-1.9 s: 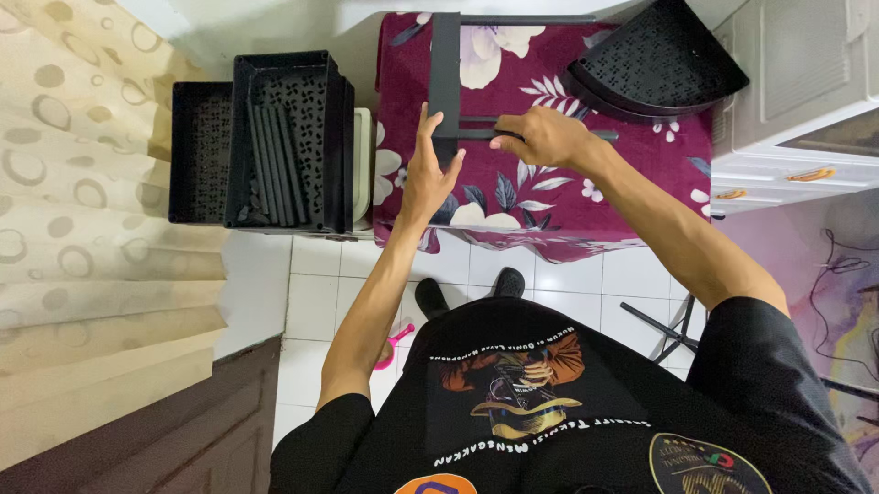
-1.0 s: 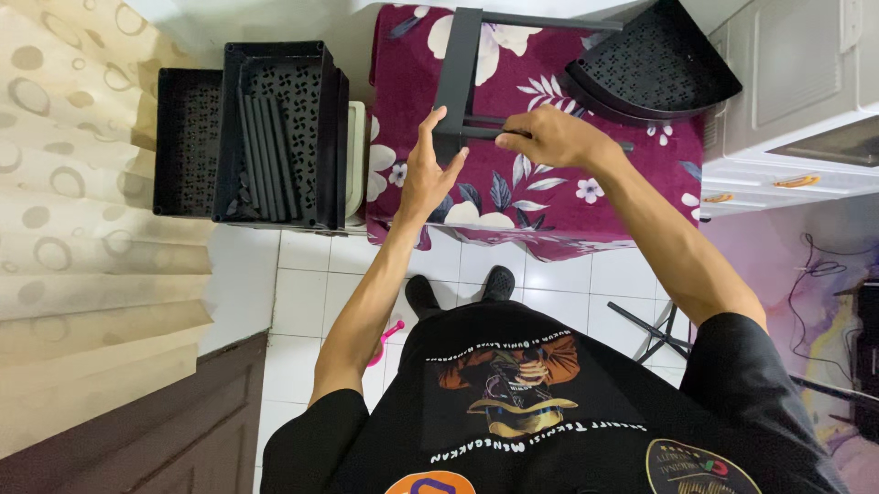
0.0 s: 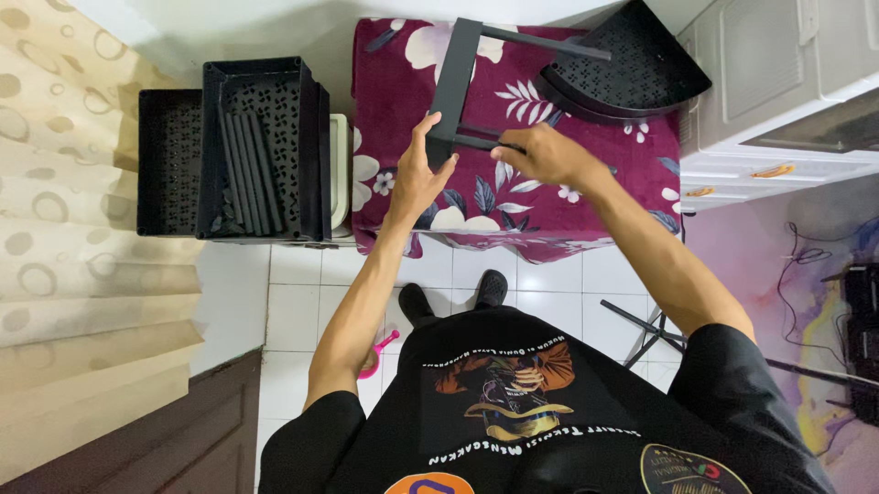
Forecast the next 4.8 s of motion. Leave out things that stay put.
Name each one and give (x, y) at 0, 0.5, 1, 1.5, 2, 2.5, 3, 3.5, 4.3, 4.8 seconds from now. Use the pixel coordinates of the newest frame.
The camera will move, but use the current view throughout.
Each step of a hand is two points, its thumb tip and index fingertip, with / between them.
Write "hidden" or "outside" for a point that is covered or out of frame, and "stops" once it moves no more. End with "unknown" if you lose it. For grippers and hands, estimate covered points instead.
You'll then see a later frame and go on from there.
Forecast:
black perforated corner shelf tray with leg: (453, 88) (413, 97) (442, 127) (452, 135) (450, 128) (450, 128) (450, 128) (451, 136) (464, 142) (513, 99)
black plastic rod: (533, 154) (544, 133) (486, 186) (457, 175) (325, 145) (288, 156) hidden hidden hidden hidden
black plastic rod: hidden (542, 105) (542, 105) (542, 105) (542, 105) (542, 105) (542, 105) (542, 105) (542, 105) (458, 102)
left hand: (455, 157)/(436, 115) (394, 131)/(356, 101) (387, 158)/(369, 139) (410, 177)/(390, 166) (345, 168)/(343, 169) (299, 153)/(280, 157) (287, 108)/(278, 113) (475, 183)/(470, 168) (513, 183)/(517, 172) (554, 132)/(561, 112)
right hand: (492, 154)/(505, 153) (511, 132)/(521, 120) (478, 187)/(470, 176) (458, 189)/(459, 168) (360, 195)/(355, 171) (302, 193)/(314, 163) (429, 289)/(389, 259) (520, 180)/(515, 179) (522, 160)/(537, 143) (531, 136)/(564, 95)

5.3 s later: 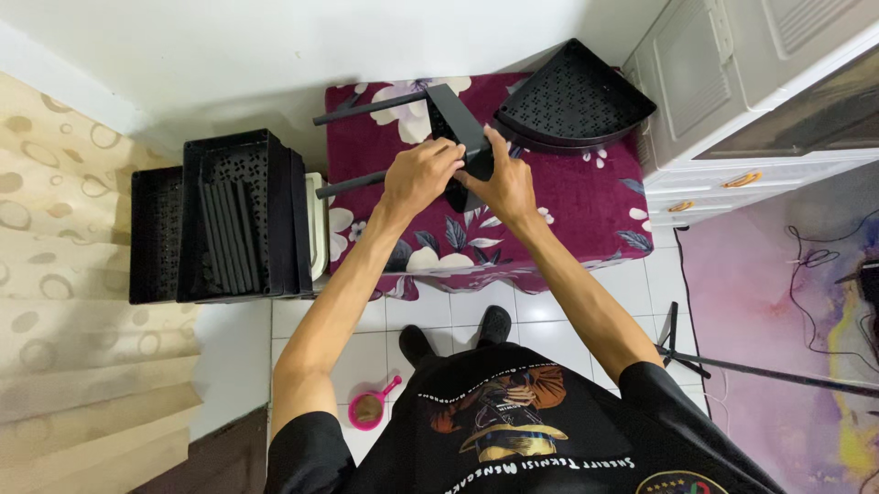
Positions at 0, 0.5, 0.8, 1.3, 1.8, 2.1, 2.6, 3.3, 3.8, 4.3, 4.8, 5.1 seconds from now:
black perforated corner shelf tray with leg: (459, 134) (461, 138) (458, 140) (436, 140) (419, 162) (425, 158) (422, 166) (412, 165) (385, 152) (389, 156) (397, 157) (406, 153)
black plastic rod: (382, 177) (381, 178) (383, 188) (412, 215) (440, 241) (487, 218) (490, 222) (471, 243) (461, 234) (478, 218) (479, 222) (473, 242)
left hand: (462, 163)/(461, 149) (466, 166)/(464, 150) (466, 166)/(449, 163) (447, 175)/(437, 178) (434, 174)/(428, 138) (435, 166)/(416, 140) (433, 179)/(408, 148) (410, 155)/(407, 139) (399, 135)/(398, 124) (399, 138)/(402, 131) (405, 138)/(407, 132) (416, 149)/(412, 133)
right hand: (457, 173)/(489, 125) (458, 176)/(491, 135) (460, 178)/(488, 134) (451, 185)/(463, 134) (450, 181)/(454, 138) (477, 178)/(469, 190) (445, 179)/(453, 202) (459, 173)/(457, 211) (447, 161)/(446, 197) (441, 163)/(453, 190) (448, 170)/(457, 199) (465, 172)/(462, 209)

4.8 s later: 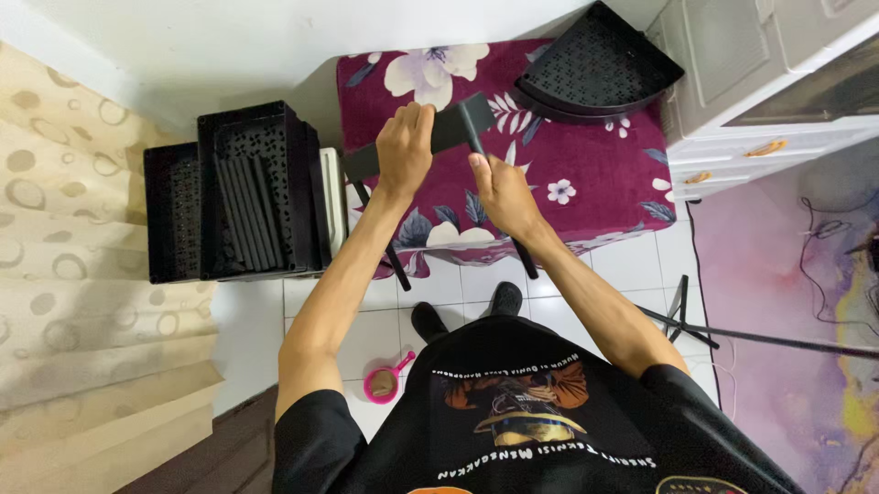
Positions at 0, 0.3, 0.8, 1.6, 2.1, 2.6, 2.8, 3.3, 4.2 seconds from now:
black perforated corner shelf tray with leg: (419, 137) (429, 134) (388, 112) (446, 161) (469, 138) (451, 151) (437, 158) (441, 152) (433, 143)
black plastic rod: (505, 209) (500, 229) (514, 202) (520, 164) (531, 176) (494, 213) (500, 212) (459, 207) (274, 191)
left hand: (427, 117)/(431, 110) (440, 129)/(436, 112) (371, 89)/(354, 62) (440, 128)/(414, 84) (277, 124)/(288, 113) (395, 199)/(394, 188) (384, 194)/(388, 185) (387, 187)/(381, 180) (291, 203)/(280, 216)
right hand: (475, 153)/(483, 184) (493, 155)/(490, 196) (485, 173)/(491, 191) (494, 143)/(506, 137) (516, 149)/(523, 147) (482, 178)/(492, 185) (487, 185)/(496, 192) (453, 184)/(449, 191) (315, 225)/(311, 194)

